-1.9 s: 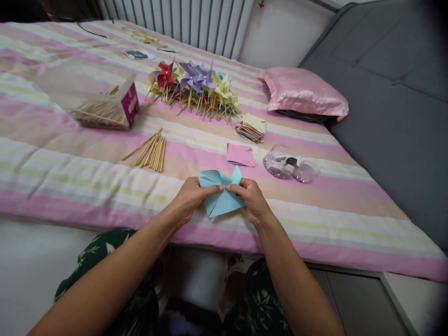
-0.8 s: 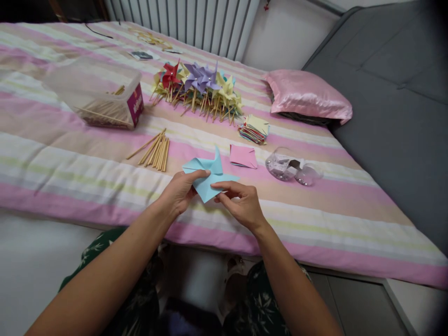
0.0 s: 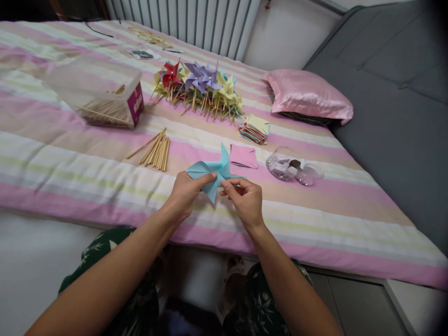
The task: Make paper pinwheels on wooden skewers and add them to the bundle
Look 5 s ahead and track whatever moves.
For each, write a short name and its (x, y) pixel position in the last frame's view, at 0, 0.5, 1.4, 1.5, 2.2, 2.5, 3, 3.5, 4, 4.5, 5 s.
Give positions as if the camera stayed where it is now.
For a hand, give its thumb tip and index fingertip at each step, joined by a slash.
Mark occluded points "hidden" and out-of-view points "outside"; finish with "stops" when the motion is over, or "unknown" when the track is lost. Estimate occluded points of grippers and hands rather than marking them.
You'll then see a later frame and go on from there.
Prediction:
light blue paper pinwheel: (216, 175) (219, 176) (220, 178) (220, 178) (226, 182) (225, 194) (222, 197) (220, 188) (222, 191) stops
left hand: (218, 174)/(216, 172) (222, 177)/(219, 176) (222, 177)/(218, 175) (222, 177)/(219, 173) (225, 179)/(224, 179) (227, 186)/(223, 190) (227, 197)/(221, 199) (221, 185)/(219, 187) (224, 190)/(218, 193) (228, 195)/(222, 197) (228, 196)/(222, 197)
right hand: (223, 182)/(221, 185) (227, 180)/(225, 185) (224, 182)/(233, 186) (225, 181)/(241, 174) (231, 180)/(241, 169) (229, 191)/(233, 173) (223, 196)/(230, 174) (232, 184)/(238, 157) (232, 191)/(233, 191) (231, 192)/(236, 195) (231, 191)/(236, 195)

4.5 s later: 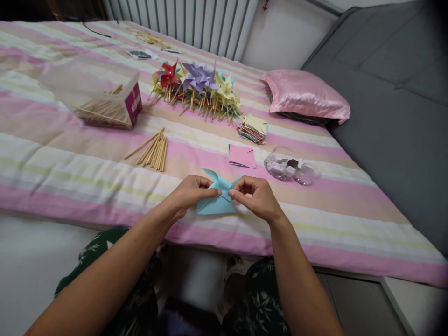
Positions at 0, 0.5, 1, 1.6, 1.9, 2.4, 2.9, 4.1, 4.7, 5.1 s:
light blue paper pinwheel: (221, 193) (221, 193) (219, 190) (206, 175) (206, 174) (210, 173) (214, 173) (207, 170) (209, 169) (212, 169)
left hand: (226, 195)/(220, 196) (226, 196)/(220, 196) (221, 189)/(217, 191) (210, 173)/(205, 175) (208, 172)/(205, 172) (213, 174)/(208, 178) (217, 175)/(212, 181) (209, 172)/(206, 179) (212, 170)/(208, 177) (215, 170)/(211, 175)
right hand: (229, 191)/(233, 195) (228, 191)/(234, 194) (229, 187)/(233, 179) (214, 198)/(205, 188) (214, 196)/(208, 181) (213, 188)/(212, 188) (221, 181)/(219, 184) (240, 173)/(246, 166) (304, 183)/(311, 169) (299, 183)/(303, 180)

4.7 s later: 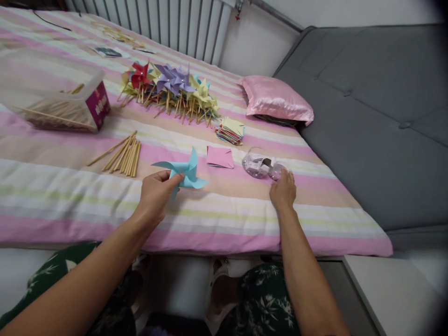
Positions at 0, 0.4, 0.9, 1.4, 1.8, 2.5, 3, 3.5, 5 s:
light blue paper pinwheel: (182, 174) (186, 173) (186, 174) (186, 174) (186, 174) (186, 174) (187, 174) (187, 175) (199, 186)
small metal pin: hidden hidden hidden hidden hidden hidden hidden (242, 188) (199, 196)
left hand: (186, 175)/(182, 182) (189, 175)/(185, 180) (189, 175)/(185, 180) (188, 176)/(185, 180) (188, 176)/(185, 181) (188, 176)/(185, 182) (189, 177)/(185, 182) (189, 177)/(186, 182) (202, 187)/(198, 193)
right hand: (276, 182)/(282, 168) (273, 182)/(277, 179) (277, 182)/(277, 182) (277, 181)/(277, 181) (277, 182)/(277, 182) (276, 184)/(278, 185) (286, 178)/(284, 175) (244, 187)/(245, 185) (202, 197)/(200, 196)

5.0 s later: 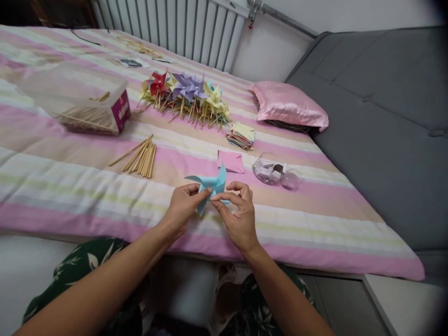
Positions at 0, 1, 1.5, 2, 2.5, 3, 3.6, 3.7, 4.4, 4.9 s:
light blue paper pinwheel: (212, 189) (213, 191) (216, 191) (219, 191) (218, 193) (218, 195) (217, 199) (216, 197) (220, 193) (222, 194)
left hand: (215, 190)/(211, 195) (216, 192)/(212, 199) (219, 196)/(215, 199) (218, 196)/(216, 198) (220, 195)/(218, 197) (221, 198)/(217, 200) (216, 199)/(212, 204) (217, 199)/(212, 203) (154, 172)/(147, 168) (148, 174)/(146, 169)
right hand: (215, 200)/(213, 199) (218, 197)/(218, 196) (220, 197)/(224, 197) (219, 197)/(219, 195) (219, 196)/(217, 194) (219, 194)/(216, 193) (215, 198)/(215, 196) (215, 198)/(216, 196) (221, 194)/(221, 192) (223, 194)/(222, 192)

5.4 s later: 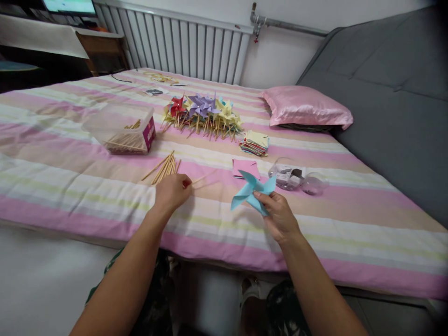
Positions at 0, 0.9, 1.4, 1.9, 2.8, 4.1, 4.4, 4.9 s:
light blue paper pinwheel: (253, 191) (251, 199) (239, 211) (238, 219) (239, 219) stops
wooden skewer: (199, 180) (224, 192) (232, 190) (234, 199) (235, 205) stops
left hand: (189, 187)/(191, 186) (220, 194)/(220, 196) (230, 196)/(228, 200) (234, 202)/(231, 203) (232, 207)/(233, 207) (234, 206)/(232, 207) stops
right hand: (254, 193)/(256, 193) (252, 200)/(251, 199) (244, 208)/(241, 208) (241, 214)/(240, 212) (243, 216)/(243, 212) (245, 215)/(245, 212) (245, 213)/(245, 210) (245, 211)/(246, 209)

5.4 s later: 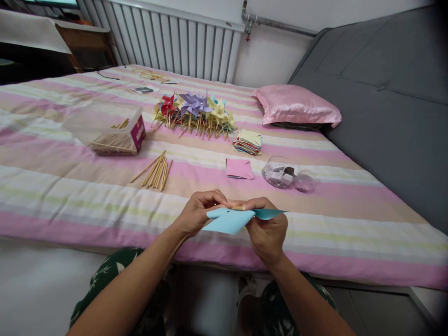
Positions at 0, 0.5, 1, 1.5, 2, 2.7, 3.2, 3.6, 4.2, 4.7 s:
light blue paper pinwheel: (237, 218) (244, 199) (246, 179) (238, 170) (239, 172) (241, 172) stops
wooden skewer: (232, 203) (234, 202) (235, 200) (229, 193) (229, 196) (228, 200) (230, 195) stops
small metal pin: hidden hidden (246, 179) (238, 170) (239, 172) (241, 172) stops
left hand: (231, 208)/(229, 209) (235, 207)/(233, 207) (236, 210)/(239, 215) (230, 200)/(234, 204) (231, 202)/(235, 205) (230, 200)/(233, 208) stops
right hand: (241, 212)/(242, 210) (244, 198)/(250, 195) (262, 182)/(257, 183) (252, 186)/(252, 192) (241, 192)/(240, 198) (266, 181)/(270, 171) (256, 185)/(255, 185) (244, 189)/(240, 188) (271, 180)/(270, 172) (260, 182)/(250, 189)

